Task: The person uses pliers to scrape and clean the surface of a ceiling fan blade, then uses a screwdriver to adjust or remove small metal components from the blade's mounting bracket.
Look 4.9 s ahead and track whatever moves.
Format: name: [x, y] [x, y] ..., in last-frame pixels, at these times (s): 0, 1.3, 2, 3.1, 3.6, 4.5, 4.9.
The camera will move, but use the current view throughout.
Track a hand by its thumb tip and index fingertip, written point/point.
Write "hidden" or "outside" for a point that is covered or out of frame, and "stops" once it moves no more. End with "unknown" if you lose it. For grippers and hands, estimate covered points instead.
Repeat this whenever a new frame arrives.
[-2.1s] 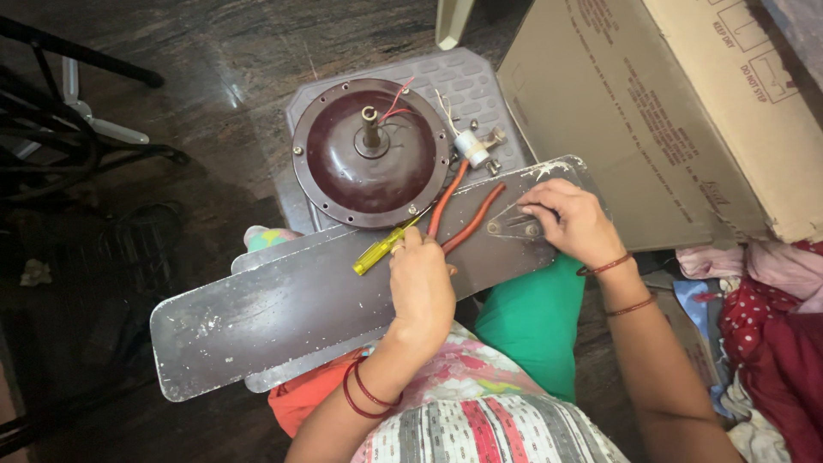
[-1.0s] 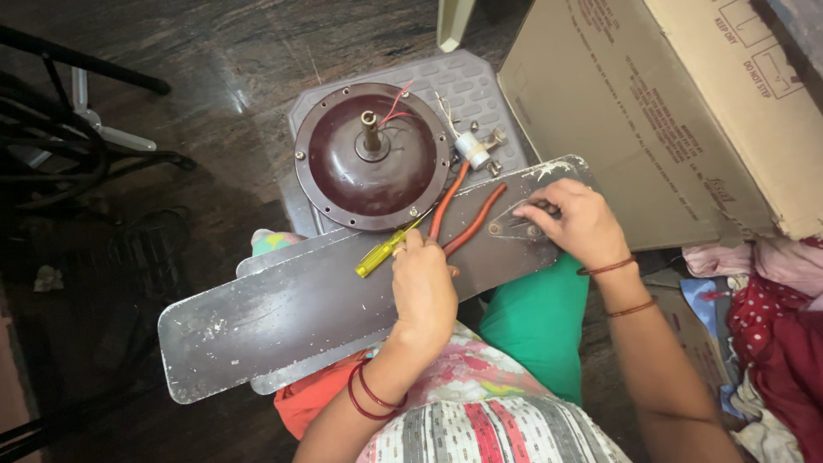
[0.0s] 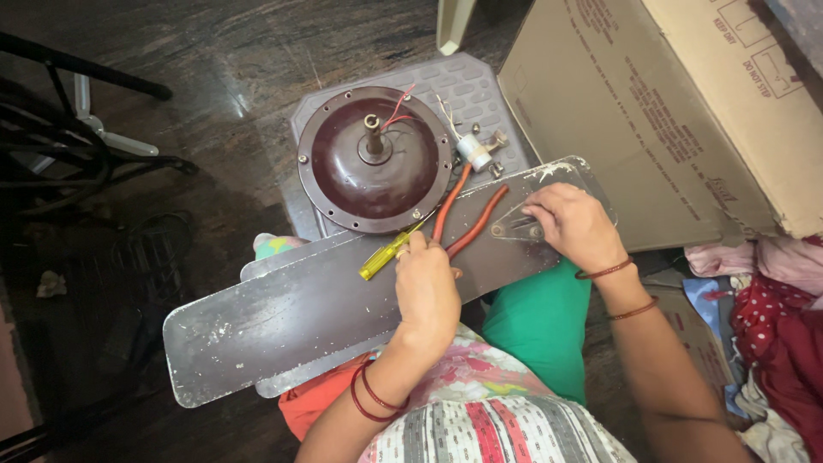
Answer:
left hand: [453, 273]/[439, 257] [455, 268]/[440, 251] [456, 269]/[441, 251] [455, 269]/[435, 250] [446, 259]/[438, 215] [527, 263]/[516, 204] [528, 268]/[517, 204]
right hand: [528, 210]/[531, 204] [524, 203]/[536, 196] [532, 202]/[540, 191] [532, 206]/[532, 200] [529, 210]/[534, 200] [543, 202]/[538, 192] [535, 208]/[532, 200]

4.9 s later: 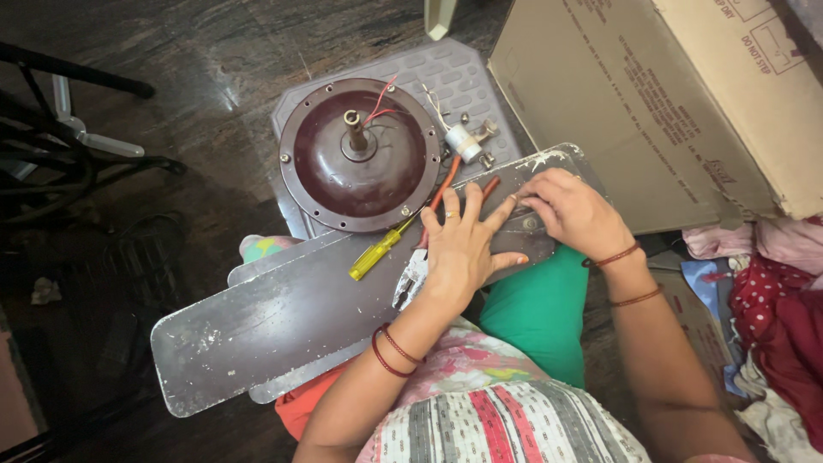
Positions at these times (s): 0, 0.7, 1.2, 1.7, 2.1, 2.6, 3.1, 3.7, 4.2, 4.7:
right hand: [529, 200]/[526, 192] [535, 207]/[531, 187] [534, 205]/[529, 186] [535, 204]/[526, 192] [523, 205]/[531, 193] [536, 207]/[533, 187] [534, 207]/[523, 194] [525, 204]/[527, 197] [548, 207]/[524, 194] [527, 206]/[533, 190]

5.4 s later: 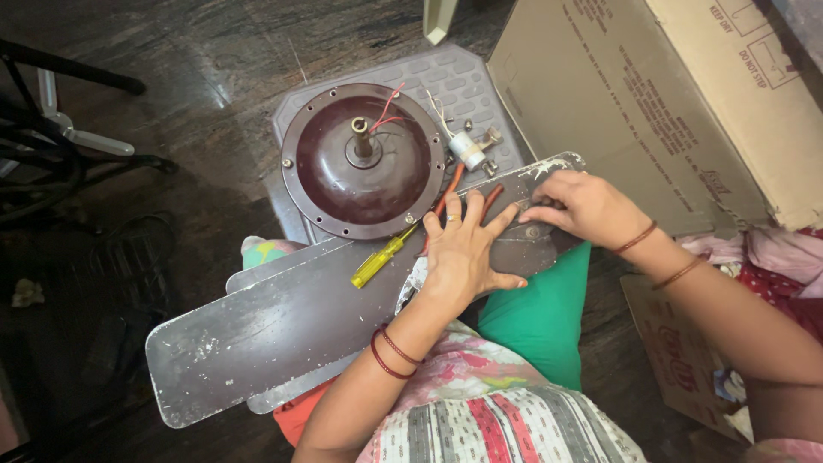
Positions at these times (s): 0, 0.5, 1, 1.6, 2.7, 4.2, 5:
small metal nut: [523, 207] [521, 207] [523, 206] [520, 207] [522, 207] [452, 83] [453, 83]
left hand: [518, 291]/[517, 203] [519, 291]/[515, 206] [521, 288]/[514, 204] [522, 286]/[513, 204] [523, 288]/[513, 204] [517, 291]/[513, 206] [515, 297]/[500, 192]
right hand: [528, 218]/[540, 200] [537, 215]/[527, 201] [532, 214]/[528, 204] [528, 213]/[527, 204] [532, 211]/[531, 196] [455, 81]/[454, 68] [524, 212]/[528, 198]

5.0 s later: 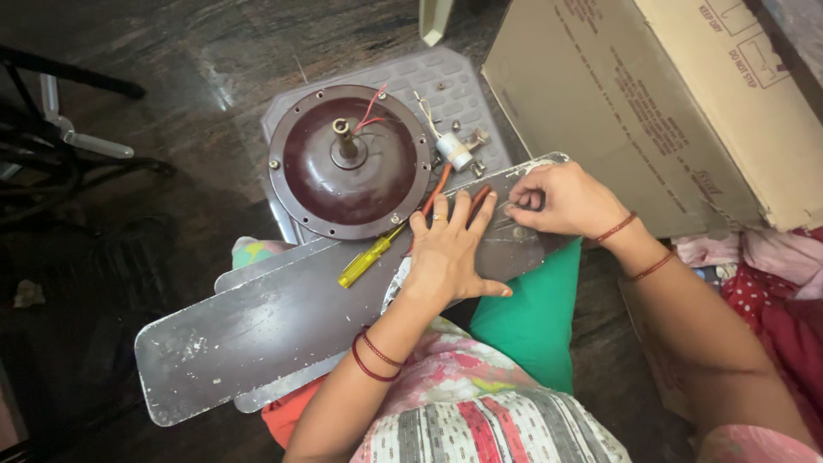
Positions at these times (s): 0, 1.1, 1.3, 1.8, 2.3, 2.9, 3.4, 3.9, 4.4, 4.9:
flat metal washer: [509, 208] [519, 193] [498, 132] [452, 90] [452, 96] stops
left hand: [504, 298]/[488, 192] [502, 294]/[487, 193] [501, 293]/[482, 196] [490, 285]/[484, 199] [490, 263]/[488, 220] [489, 256]/[489, 217] [480, 245]/[487, 215] stops
right hand: [513, 213]/[517, 199] [522, 197]/[522, 183] [505, 137]/[507, 125] [465, 88]/[477, 79] [552, 207]/[562, 203] [556, 218]/[514, 205] [565, 224]/[519, 202] [547, 212]/[518, 203] stops

